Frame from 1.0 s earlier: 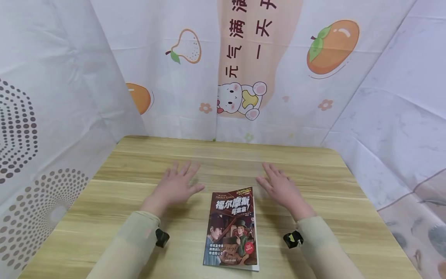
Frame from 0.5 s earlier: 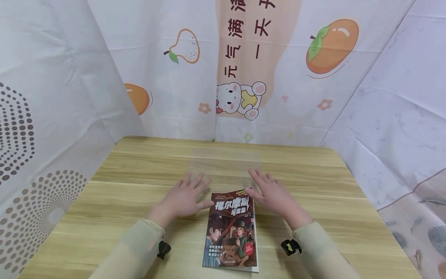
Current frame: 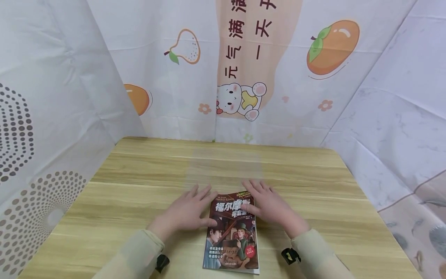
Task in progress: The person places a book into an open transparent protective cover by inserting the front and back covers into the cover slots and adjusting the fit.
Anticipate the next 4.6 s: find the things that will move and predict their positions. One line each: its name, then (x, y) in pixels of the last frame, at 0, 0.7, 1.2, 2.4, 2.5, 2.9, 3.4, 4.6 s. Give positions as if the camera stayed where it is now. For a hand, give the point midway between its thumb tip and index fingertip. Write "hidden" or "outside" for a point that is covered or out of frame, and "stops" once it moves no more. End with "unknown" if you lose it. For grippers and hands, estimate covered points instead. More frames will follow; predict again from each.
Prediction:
left hand: (221, 208) (223, 222) unknown
right hand: (246, 194) (246, 206) (245, 210) (246, 213) (246, 214) (246, 215) (246, 215) (242, 205)

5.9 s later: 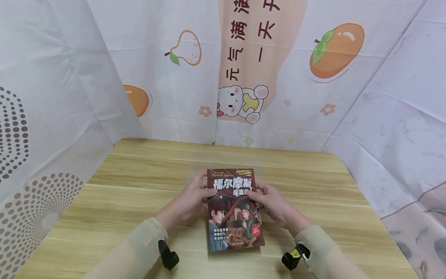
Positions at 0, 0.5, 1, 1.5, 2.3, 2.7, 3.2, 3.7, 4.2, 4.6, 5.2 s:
Sherlock Holmes paperback book: (234, 208) (233, 204) (234, 200) (239, 196) (241, 193) (244, 189) (248, 187) (250, 186) (251, 187) (251, 187) (247, 187)
transparent plastic book cover: (224, 165) (224, 165) (224, 165) (224, 165) (210, 172) (212, 174) (216, 176) (218, 179) (218, 182) stops
left hand: (219, 183) (218, 179) (219, 175) (221, 169) (210, 182) (209, 186) (208, 189) (207, 193) (206, 198) (206, 201) (207, 203)
right hand: (250, 192) (251, 193) (252, 190) (256, 186) (259, 183) (261, 180) (266, 178) (267, 177) (268, 178) (266, 177) (261, 177)

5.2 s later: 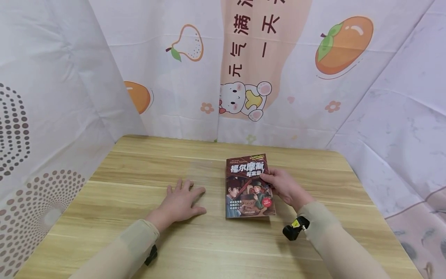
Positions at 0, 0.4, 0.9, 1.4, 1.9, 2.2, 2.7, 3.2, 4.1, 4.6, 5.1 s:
Sherlock Holmes paperback book: (249, 186) (248, 186) (247, 188) (247, 190) (247, 192) stops
transparent plastic book cover: (219, 187) (219, 188) (218, 189) (218, 191) (218, 192) (217, 193) (216, 194) stops
left hand: (209, 201) (209, 202) (209, 203) (210, 205) (209, 204) (205, 201) (200, 198) (200, 200) (200, 202) unknown
right hand: (264, 175) (263, 177) (262, 179) (261, 181) (262, 184) (263, 186) (264, 187) (264, 187) (265, 187) (265, 181) (264, 178)

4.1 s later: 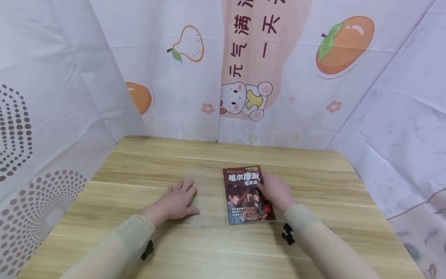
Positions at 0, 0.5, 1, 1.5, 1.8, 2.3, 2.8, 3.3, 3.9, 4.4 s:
right hand: (266, 188) (266, 181) (265, 178) (263, 178) (261, 177) (260, 177) (258, 177) (260, 177) (257, 177) (250, 177)

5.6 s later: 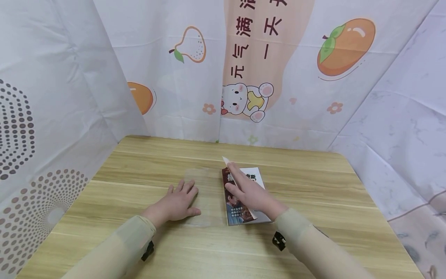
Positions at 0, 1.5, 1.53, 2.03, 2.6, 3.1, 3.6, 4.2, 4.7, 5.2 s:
right hand: (231, 175) (226, 182) (226, 182) (225, 185) (229, 186) (228, 187) (229, 188) (227, 189) stops

